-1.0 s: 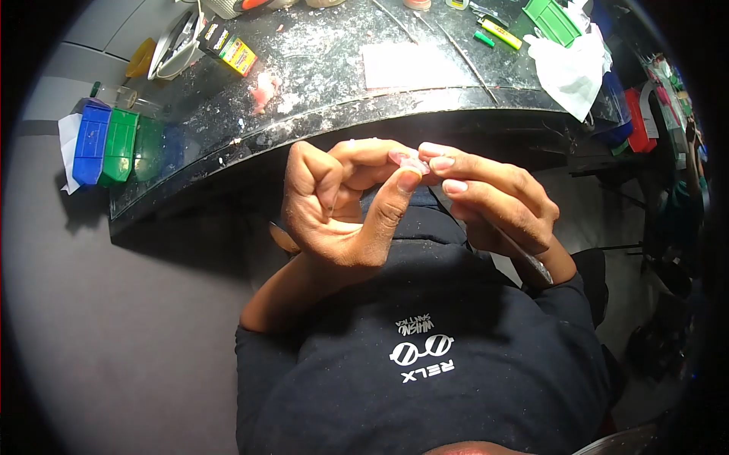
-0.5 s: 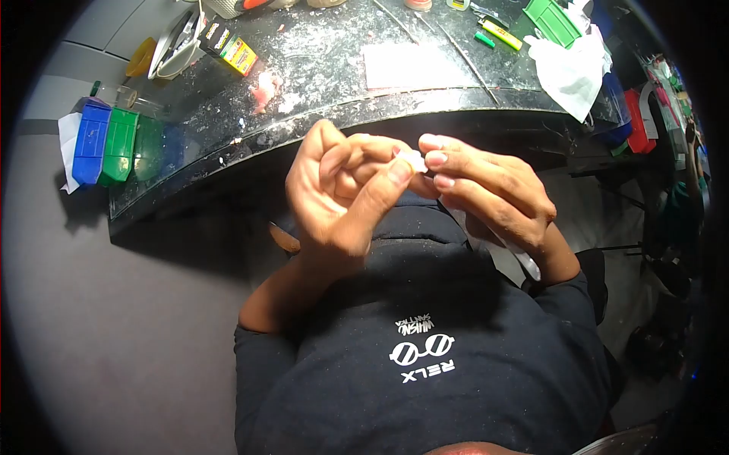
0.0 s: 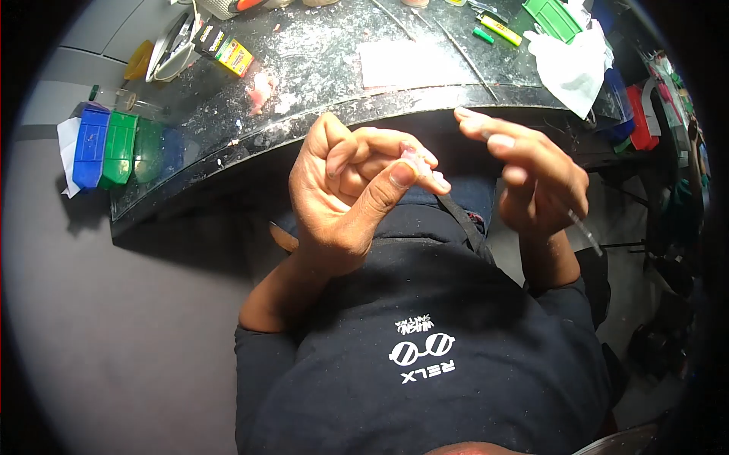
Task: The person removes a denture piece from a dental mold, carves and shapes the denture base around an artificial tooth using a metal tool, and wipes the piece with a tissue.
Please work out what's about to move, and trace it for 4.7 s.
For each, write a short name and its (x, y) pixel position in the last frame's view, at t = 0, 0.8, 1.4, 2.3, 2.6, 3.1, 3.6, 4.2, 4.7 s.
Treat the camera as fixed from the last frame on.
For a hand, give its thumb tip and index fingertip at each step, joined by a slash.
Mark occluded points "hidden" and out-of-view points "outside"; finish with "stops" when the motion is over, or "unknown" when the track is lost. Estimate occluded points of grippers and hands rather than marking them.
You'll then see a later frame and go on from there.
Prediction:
small pink denture piece with tooth: (416, 163) (414, 163) (403, 157) (199, 140) (203, 151) (195, 160) hidden hidden hidden
flat metal carving tool: (558, 202) (517, 233) (550, 170) (491, 50) (498, 61) stops
lump of pink wax scraps: (260, 88) (260, 88) (260, 88) (260, 88) (260, 88) (260, 69) (248, 156) (271, 137) (197, 129)
left hand: (408, 167)/(352, 163) (397, 171)/(348, 165) (398, 162)/(343, 161) (201, 138)/(198, 133) (202, 151)/(199, 144) (198, 160)/(194, 153) (215, 142)/(228, 153) (224, 123)/(259, 105) (180, 115)/(189, 111)
right hand: (514, 181)/(494, 138) (451, 200)/(449, 178) (501, 129)/(490, 121) (485, 64)/(504, 77) (278, 134)/(278, 107) (258, 86)/(243, 74) (241, 81)/(242, 57) (259, 105)/(263, 97) (454, 71)/(458, 69)

